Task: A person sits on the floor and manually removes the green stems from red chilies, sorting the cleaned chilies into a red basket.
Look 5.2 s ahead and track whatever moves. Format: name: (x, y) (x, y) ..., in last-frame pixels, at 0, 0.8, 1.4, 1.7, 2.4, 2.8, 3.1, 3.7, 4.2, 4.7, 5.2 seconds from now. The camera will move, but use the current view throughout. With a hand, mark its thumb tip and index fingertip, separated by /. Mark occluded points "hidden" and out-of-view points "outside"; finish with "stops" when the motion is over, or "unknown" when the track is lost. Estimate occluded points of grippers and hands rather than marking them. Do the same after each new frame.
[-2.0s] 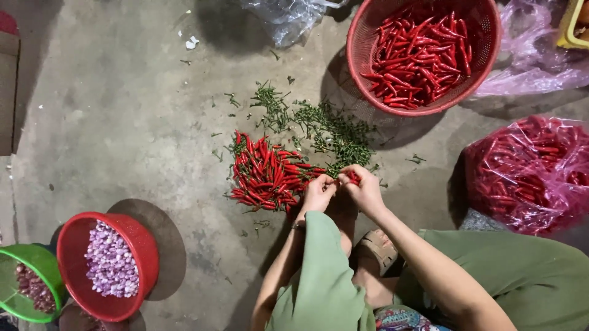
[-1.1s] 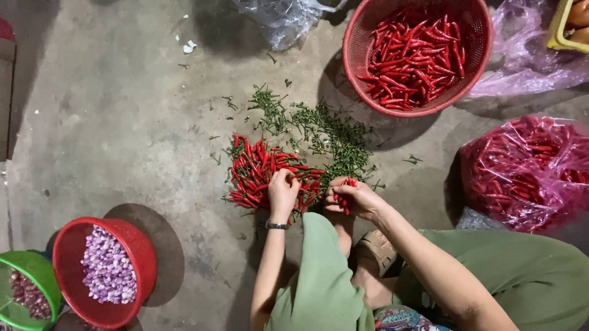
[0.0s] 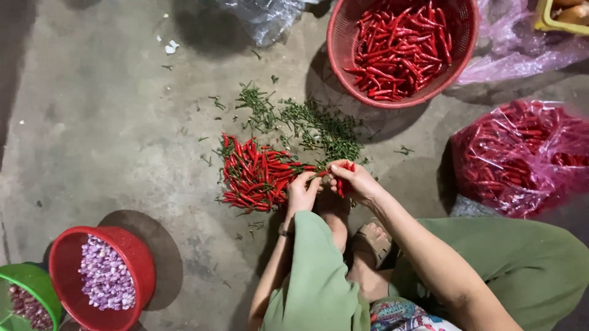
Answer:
handful of red chilies: (342, 181) (343, 184) (336, 192) (340, 188) (349, 182) (351, 182) (347, 179) (350, 168) hidden hidden hidden
small bunch of red chilies: hidden hidden hidden hidden hidden hidden hidden hidden (314, 149) (340, 166) (350, 160)
left hand: (318, 180)/(319, 177) (291, 163)/(289, 154) (306, 174)/(305, 171) (315, 179)/(314, 176) (329, 171)/(334, 163) (329, 169)/(326, 162) (329, 183)/(325, 180) (298, 162)/(301, 176) (318, 161)/(309, 160) (335, 184)/(331, 180) (328, 192)/(328, 192)
right hand: (331, 167)/(328, 166) (335, 164)/(334, 172) (325, 179)/(323, 176) (332, 172)/(333, 174) (337, 176)/(337, 172) (338, 174)/(339, 175) (335, 168)/(337, 171) (344, 145)/(340, 154) (360, 158)/(363, 154) (337, 169)/(338, 170) (353, 149)/(343, 156)

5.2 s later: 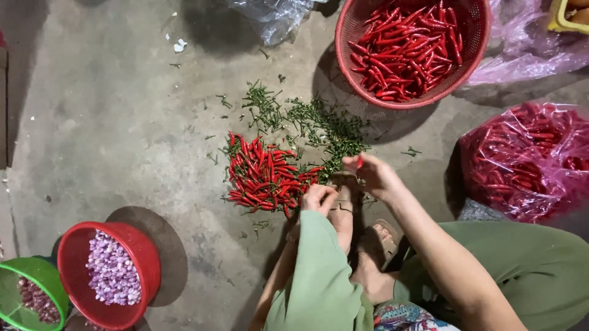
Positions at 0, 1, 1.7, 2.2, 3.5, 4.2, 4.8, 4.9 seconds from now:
small bunch of red chilies: (359, 163) (349, 174) (342, 179) (338, 181) (334, 183) stops
left hand: (335, 194)/(335, 194) (309, 174)/(311, 167) (337, 191)/(335, 193) (331, 189)/(331, 188) (328, 188)/(331, 189) (329, 191)/(334, 191) (327, 189)/(329, 188) (328, 189)/(329, 188)
right hand: (362, 152)/(352, 158) (348, 164)/(347, 169) (336, 177)/(336, 179) (340, 171)/(342, 176) (335, 173)/(340, 181) (335, 175)/(339, 183) (334, 178)/(334, 177) (335, 176)/(334, 177)

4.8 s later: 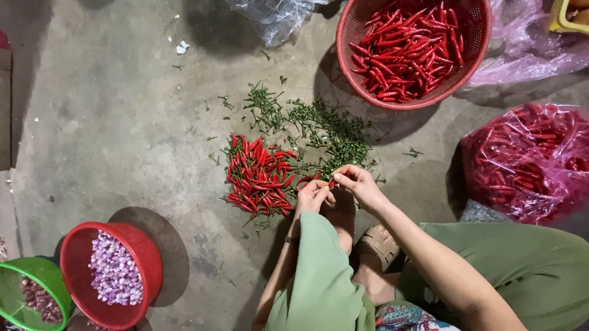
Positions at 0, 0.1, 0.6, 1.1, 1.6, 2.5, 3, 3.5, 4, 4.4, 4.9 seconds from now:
small bunch of red chilies: (332, 183) (332, 184) (350, 175) (340, 182) (331, 188) (343, 181) (350, 178) (349, 173) (339, 196) (354, 178) (346, 185)
left hand: (327, 187)/(328, 186) (327, 188)/(328, 186) (277, 170)/(285, 177) (310, 177)/(307, 173) (325, 188)/(324, 185) (329, 196)/(327, 195) (312, 165)/(308, 171) (333, 184)/(330, 178) (340, 205)/(341, 208) (322, 183)/(318, 175) (317, 187)/(314, 184)
right hand: (333, 176)/(333, 175) (334, 174)/(333, 175) (352, 159)/(348, 164) (334, 183)/(333, 182) (332, 177)/(330, 182) (325, 183)/(328, 181) (344, 162)/(346, 172) (333, 175)/(335, 171) (327, 181)/(335, 193) (343, 173)/(345, 176) (332, 187)/(332, 187)

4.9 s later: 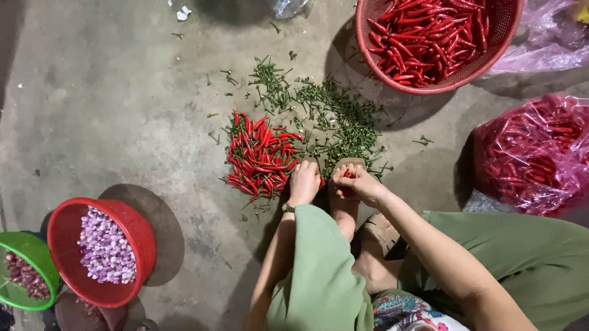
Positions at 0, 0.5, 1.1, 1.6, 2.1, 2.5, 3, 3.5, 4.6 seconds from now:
left hand: (317, 177)/(314, 173) (316, 170)/(312, 164) (320, 191)/(322, 187) (298, 162)/(298, 159) (336, 175)/(335, 168) (331, 184)/(330, 182) (305, 162)/(297, 157) (313, 176)/(315, 172) (329, 178)/(327, 177)
right hand: (333, 177)/(334, 177) (330, 175)/(329, 173) (346, 157)/(343, 168) (337, 170)/(337, 170) (336, 162)/(337, 172) (331, 173)/(335, 172) (336, 169)/(344, 173) (331, 175)/(332, 176) (337, 167)/(339, 170)

